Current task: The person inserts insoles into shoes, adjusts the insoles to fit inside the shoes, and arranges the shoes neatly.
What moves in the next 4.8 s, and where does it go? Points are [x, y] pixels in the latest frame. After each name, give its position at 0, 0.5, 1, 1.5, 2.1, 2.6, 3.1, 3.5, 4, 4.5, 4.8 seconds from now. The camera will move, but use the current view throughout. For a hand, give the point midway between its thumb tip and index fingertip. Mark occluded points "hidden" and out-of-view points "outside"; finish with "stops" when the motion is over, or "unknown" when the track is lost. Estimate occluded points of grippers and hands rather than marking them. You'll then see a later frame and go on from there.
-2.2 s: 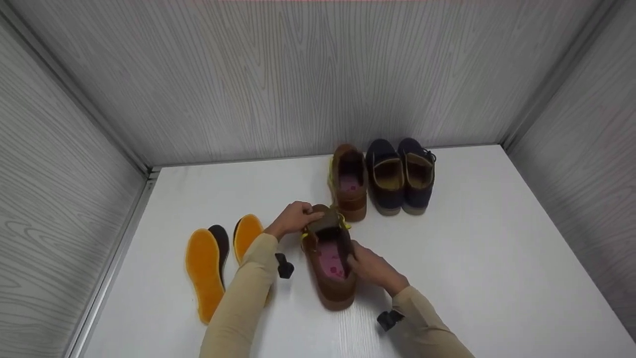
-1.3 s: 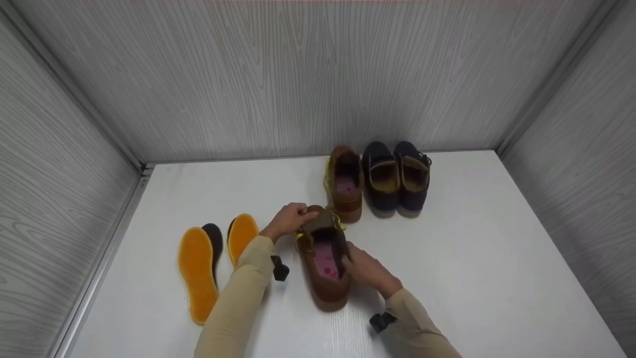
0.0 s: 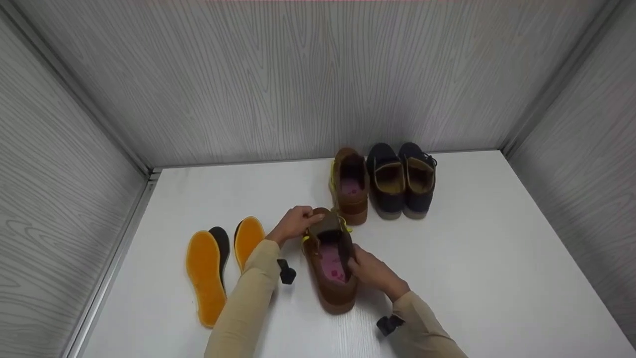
left hand: [313, 215] [312, 215] [306, 207] [257, 222] [204, 243] [198, 263] [199, 272] [201, 271] [205, 274] stops

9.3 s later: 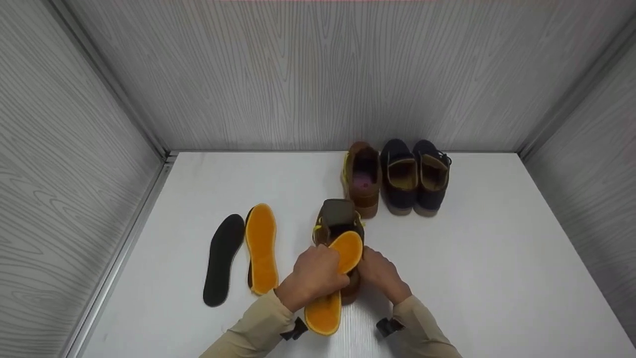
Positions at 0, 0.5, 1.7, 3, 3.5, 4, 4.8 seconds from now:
orange insole: [332, 281] [344, 275] [347, 264] [347, 258] hidden hidden [341, 253]
left hand: [336, 268] [341, 263] [346, 240] [346, 235] [349, 256] [345, 267] [349, 266]

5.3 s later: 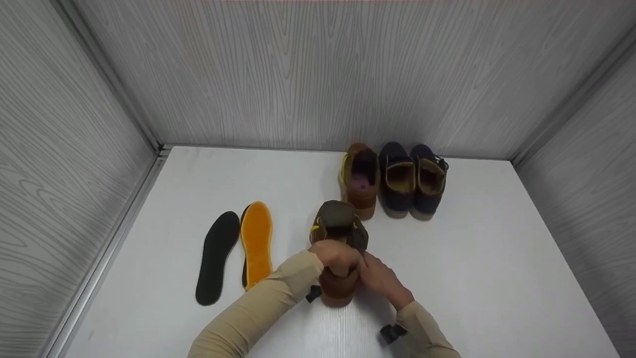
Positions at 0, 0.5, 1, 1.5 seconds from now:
left hand: [346, 269] [338, 268] [346, 264] [330, 204]
right hand: [350, 253] [350, 251] [349, 247] [354, 212]

